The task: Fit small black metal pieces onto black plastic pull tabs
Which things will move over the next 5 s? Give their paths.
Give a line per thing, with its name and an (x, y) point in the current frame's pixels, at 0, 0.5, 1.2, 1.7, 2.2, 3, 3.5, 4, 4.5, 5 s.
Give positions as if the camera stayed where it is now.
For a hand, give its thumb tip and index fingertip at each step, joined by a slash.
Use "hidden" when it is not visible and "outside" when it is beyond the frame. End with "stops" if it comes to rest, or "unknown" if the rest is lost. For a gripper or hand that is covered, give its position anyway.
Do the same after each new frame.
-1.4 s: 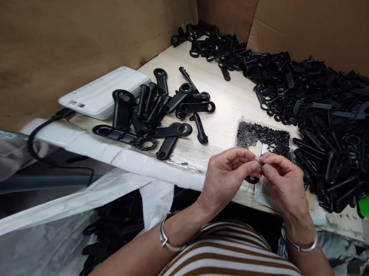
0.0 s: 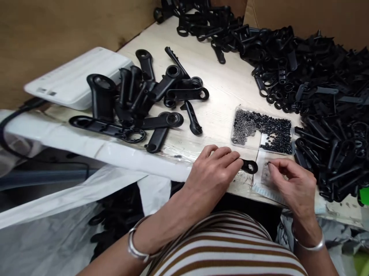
black plastic pull tab: (244, 165) (252, 169) (256, 168) (256, 167) (255, 167) (255, 166) (254, 164) (252, 168) (253, 168) (260, 170)
small black metal piece: (269, 163) (268, 171) hidden hidden hidden hidden hidden hidden hidden hidden
left hand: (238, 163)/(243, 167) (245, 174)/(245, 178) (247, 173)/(248, 173) (249, 175)/(250, 179) (247, 179)/(249, 179) (246, 177)/(249, 174) (241, 172)/(244, 182) (244, 176)/(247, 177) (236, 171)/(249, 175) (248, 175)/(262, 176)
right hand: (271, 165)/(269, 168) (271, 174)/(267, 177) (258, 177)/(254, 179) (261, 177)/(264, 176) (260, 177)/(267, 179) (259, 172)/(258, 181) (269, 180)/(256, 184) (258, 171)/(257, 179) (269, 173)/(266, 157) (269, 176)/(269, 157)

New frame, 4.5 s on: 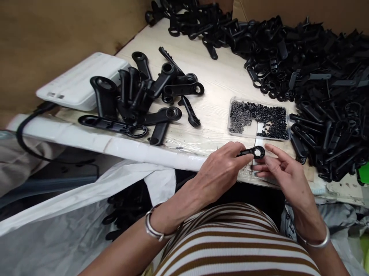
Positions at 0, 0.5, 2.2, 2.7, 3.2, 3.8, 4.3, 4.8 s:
black plastic pull tab with peg: (142, 65) (142, 65) (142, 65) (142, 65) (142, 65) (142, 65) (151, 69) (159, 73)
left hand: (234, 157)/(248, 161) (245, 158)/(258, 158) (189, 57)/(189, 59) (203, 92)/(199, 102) (203, 102)/(209, 108) (186, 97)/(203, 102) (150, 50)/(163, 58) (157, 65)/(159, 66)

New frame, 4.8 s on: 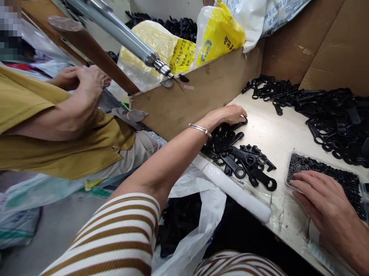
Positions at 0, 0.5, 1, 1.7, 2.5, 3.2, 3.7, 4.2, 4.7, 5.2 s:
black plastic pull tab: hidden hidden hidden (292, 154) (323, 229) (331, 232) stops
black plastic pull tab with peg: (240, 123) (243, 124) (264, 127) stops
black plastic pull tab with peg: hidden hidden (251, 139) (258, 139) stops
small black metal piece: hidden hidden hidden hidden hidden (348, 190) outside (366, 213) (341, 203) (358, 219)
left hand: (242, 119)/(241, 119) (244, 132)/(231, 127) (240, 147)/(252, 145) (260, 151)/(266, 148) (304, 227)/(312, 224) (310, 168)/(310, 175) (316, 163)/(315, 168) (302, 167)/(298, 173) (310, 170)/(302, 174) (346, 218)/(348, 217)
right hand: (298, 194)/(291, 185) (305, 200)/(296, 190) (304, 193)/(295, 185) (295, 163)/(290, 160) (344, 197)/(333, 197) (352, 195)/(345, 194) outside (366, 218)/(359, 212) (346, 210)/(338, 208) (362, 226)/(361, 217)

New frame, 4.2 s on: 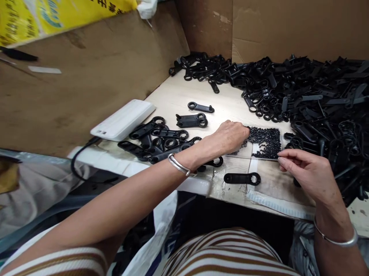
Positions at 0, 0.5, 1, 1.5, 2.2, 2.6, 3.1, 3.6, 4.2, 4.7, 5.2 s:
small black metal piece: (278, 156) (260, 155) (265, 162) (260, 158) (261, 153) (258, 163) (259, 166) (259, 170) (259, 170) (264, 175) (258, 182)
left hand: (237, 137)/(238, 143) (242, 137)/(238, 142) (258, 165)/(261, 163) (254, 163)/(263, 167) (252, 163)/(252, 164) (259, 166)/(259, 167) (259, 168)/(261, 170) (259, 173)/(262, 173) (255, 173)/(261, 181) (239, 182)/(244, 178) (241, 185)/(245, 187)
right hand: (277, 159)/(275, 157) (263, 159)/(259, 159) (267, 166)/(269, 159) (260, 161)/(261, 158) (259, 154)/(261, 149) (260, 166)/(263, 159) (260, 168)/(260, 164) (261, 171)/(257, 169) (263, 171)/(259, 172) (266, 176)/(264, 180) (260, 186)/(257, 187)

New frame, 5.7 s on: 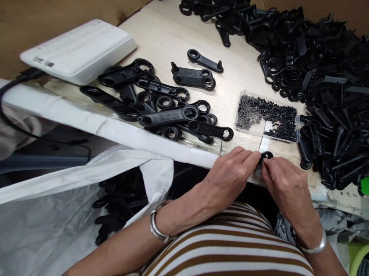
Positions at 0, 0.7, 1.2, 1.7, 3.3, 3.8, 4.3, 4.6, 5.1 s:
black plastic pull tab: (264, 156) (263, 155) (264, 155) (270, 155) outside hidden hidden hidden hidden
black plastic pull tab: (210, 130) (210, 130) (210, 130) (210, 130) (226, 134) (220, 134) (226, 134) (262, 165) (257, 163)
left hand: (252, 163)/(256, 163) (254, 162)/(258, 165) (252, 163)/(258, 164) (258, 164)/(267, 162) (224, 136)/(237, 130) (219, 131)/(216, 135) (227, 136)/(222, 138) (259, 165)/(255, 166) (247, 114)/(244, 125)
right hand: (266, 166)/(263, 172) (268, 160)/(267, 169) (269, 164)/(263, 170) (269, 161)/(275, 146) (362, 145)/outside unknown

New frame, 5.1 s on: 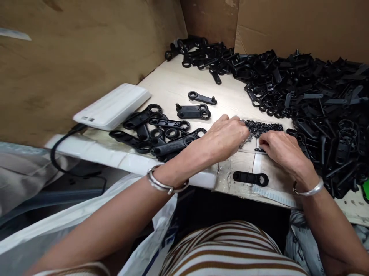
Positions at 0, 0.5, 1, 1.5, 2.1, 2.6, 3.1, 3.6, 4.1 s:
small black metal piece: hidden hidden hidden hidden hidden hidden (279, 165) (281, 174) (274, 177)
left hand: (237, 135)/(236, 145) (249, 134)/(248, 142) (242, 133)/(242, 141) (241, 137)/(242, 145) (239, 132)/(247, 138) (247, 137)/(245, 146) (270, 166)/(269, 167) (279, 176)/(270, 173) (283, 181)/(272, 175)
right hand: (264, 143)/(262, 150) (275, 146)/(272, 148) (275, 153)/(273, 155) (273, 156)/(271, 159) (273, 159)/(271, 162) (271, 159)/(270, 160) (281, 168)/(280, 164) (281, 177)/(279, 172) (277, 183)/(277, 177)

